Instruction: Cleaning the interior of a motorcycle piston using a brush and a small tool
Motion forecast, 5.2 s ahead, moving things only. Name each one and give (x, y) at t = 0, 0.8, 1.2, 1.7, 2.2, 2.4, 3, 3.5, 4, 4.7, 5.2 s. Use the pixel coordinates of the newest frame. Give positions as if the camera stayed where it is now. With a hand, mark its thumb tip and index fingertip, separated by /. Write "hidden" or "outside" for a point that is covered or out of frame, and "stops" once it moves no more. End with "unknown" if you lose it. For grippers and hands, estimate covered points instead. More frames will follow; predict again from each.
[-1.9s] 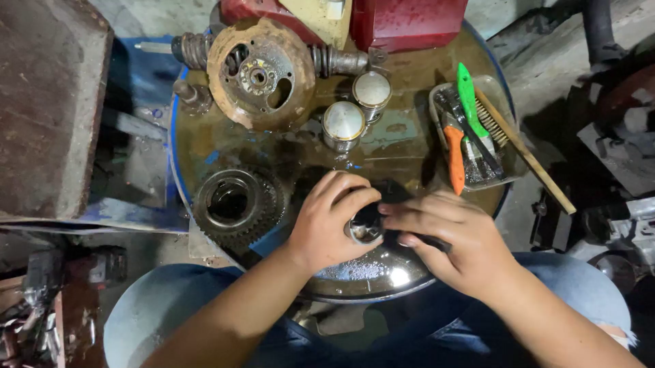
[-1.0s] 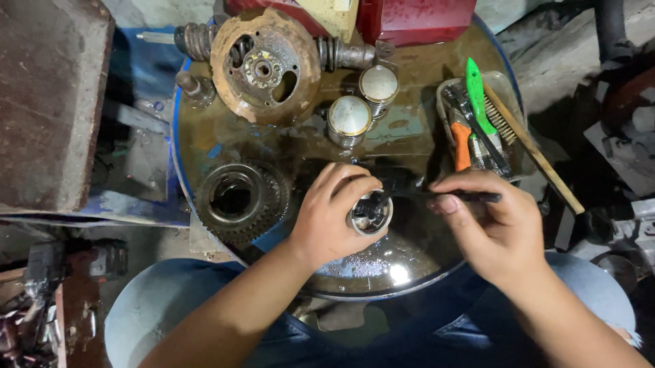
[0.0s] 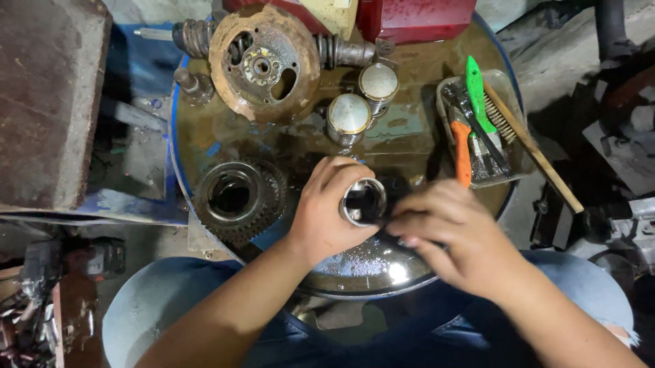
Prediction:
thin black-handled brush: (407, 231) (422, 211) (413, 213) (417, 209) (407, 227) (416, 213) (407, 214) (411, 222) (409, 227) (414, 224) (427, 223)
right hand: (406, 242)/(390, 229) (438, 204)/(417, 205) (426, 208)/(405, 201) (436, 206)/(414, 196) (405, 229)/(386, 223) (427, 209)/(406, 203) (415, 213)/(393, 208) (413, 224)/(395, 209) (412, 227)/(392, 211) (414, 231)/(404, 222) (445, 252)/(432, 228)

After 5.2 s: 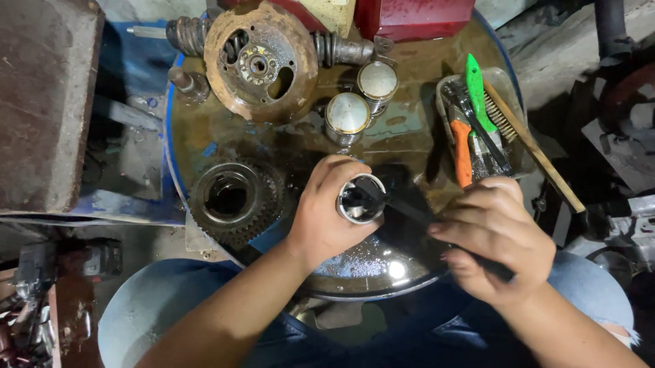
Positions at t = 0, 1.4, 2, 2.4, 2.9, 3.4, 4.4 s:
silver metal piston: (360, 198) (351, 188) (353, 188) (356, 192) stops
thin black-handled brush: (430, 227) (393, 223) (399, 228) (404, 226) (401, 229) (406, 231) (399, 231)
left hand: (377, 209)/(367, 173) (370, 197)/(355, 159) (376, 198)/(356, 161) (372, 198)/(360, 165) (379, 202)/(361, 164) stops
right hand: (448, 256)/(435, 232) (394, 256)/(390, 222) (396, 258)/(390, 223) (400, 250)/(395, 222) (402, 262)/(395, 229) (406, 260)/(401, 229) (396, 263)/(392, 228)

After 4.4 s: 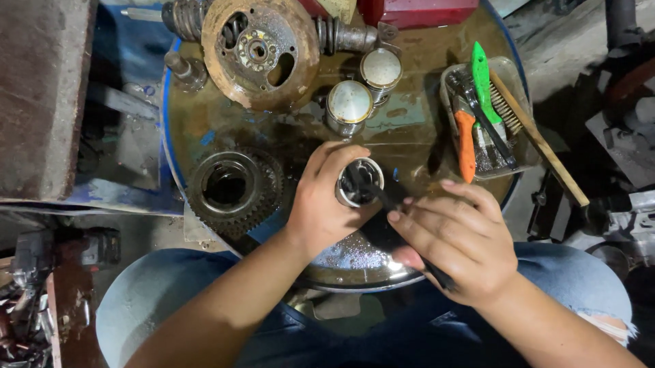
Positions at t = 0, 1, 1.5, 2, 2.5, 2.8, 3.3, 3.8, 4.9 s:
thin black-handled brush: (401, 223) (407, 230) (405, 223) (409, 214) (408, 213) (409, 212) (406, 217) (403, 219) (406, 212)
right hand: (398, 256)/(394, 220) (407, 267)/(400, 235) (408, 257)/(402, 224) (401, 234)/(399, 207) (407, 239)/(400, 211) (404, 234)/(400, 207) (401, 242)/(395, 211) (400, 253)/(394, 218) (398, 236)/(394, 207)

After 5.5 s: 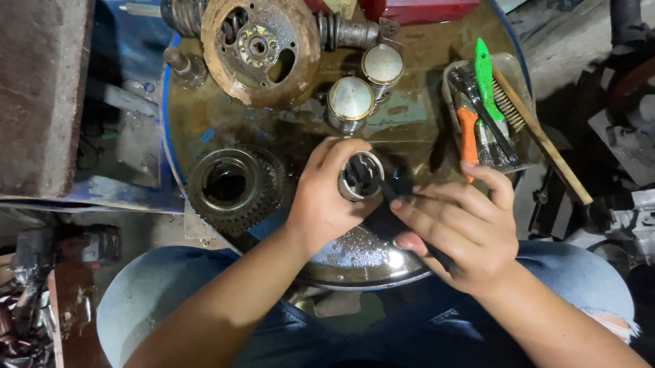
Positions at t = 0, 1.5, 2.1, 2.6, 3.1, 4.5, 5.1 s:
silver metal piston: (360, 176) (361, 178) (366, 186) (369, 192) (370, 192) (365, 191) (372, 194)
thin black-handled brush: (405, 215) (404, 217) (435, 213) (434, 194) (413, 211) (416, 201) (427, 208)
left hand: (377, 190)/(368, 150) (381, 187)/(366, 150) (382, 198)/(376, 158) (385, 198)/(381, 163) (383, 197)/(381, 164) (382, 189)/(370, 162) (386, 190)/(378, 163)
right hand: (402, 237)/(396, 210) (401, 243)/(397, 212) (445, 224)/(425, 209) (448, 194)/(440, 181) (411, 218)/(398, 205) (418, 196)/(399, 192) (433, 203)/(416, 201)

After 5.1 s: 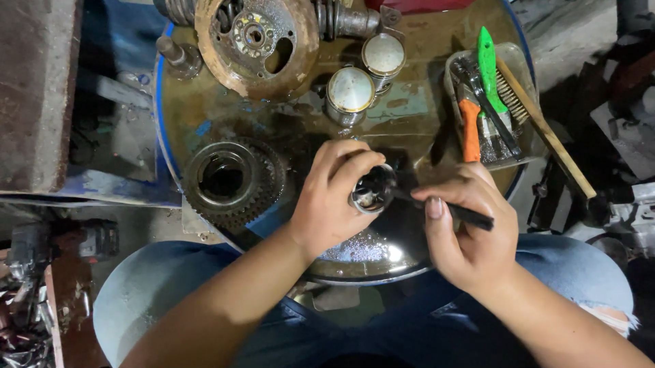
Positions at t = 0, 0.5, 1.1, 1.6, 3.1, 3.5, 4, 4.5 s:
silver metal piston: (372, 189) (375, 192) (376, 189) (373, 189) (377, 200) (379, 200) (379, 206) (379, 200)
thin black-handled brush: (430, 203) (430, 201) (420, 211) (422, 201) (437, 203) (445, 201) (437, 199) (440, 198)
left hand: (387, 185)/(380, 157) (391, 189)/(385, 162) (372, 192)/(382, 159) (386, 194)/(382, 160) (396, 203)/(388, 168) (396, 204)/(391, 169) (394, 203)/(393, 177) (393, 198)/(392, 169)
right hand: (437, 198)/(418, 196) (437, 197)/(416, 194) (415, 208)/(392, 206) (422, 194)/(401, 195) (446, 196)/(449, 170) (457, 188)/(471, 171) (438, 191)/(430, 184) (441, 189)/(428, 173)

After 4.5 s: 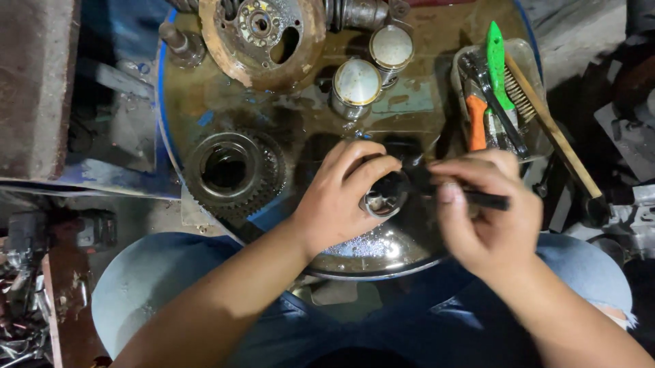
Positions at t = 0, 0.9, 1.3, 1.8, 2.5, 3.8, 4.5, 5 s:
thin black-handled brush: (446, 193) (449, 196) (432, 184) (453, 200) (446, 197) (432, 192) (434, 188) (437, 200)
right hand: (447, 185)/(435, 168) (460, 183)/(446, 168) (440, 173)/(421, 166) (466, 189)/(445, 180) (453, 191)/(426, 180) (434, 184)/(416, 176) (438, 182)/(424, 172) (437, 192)/(419, 182)

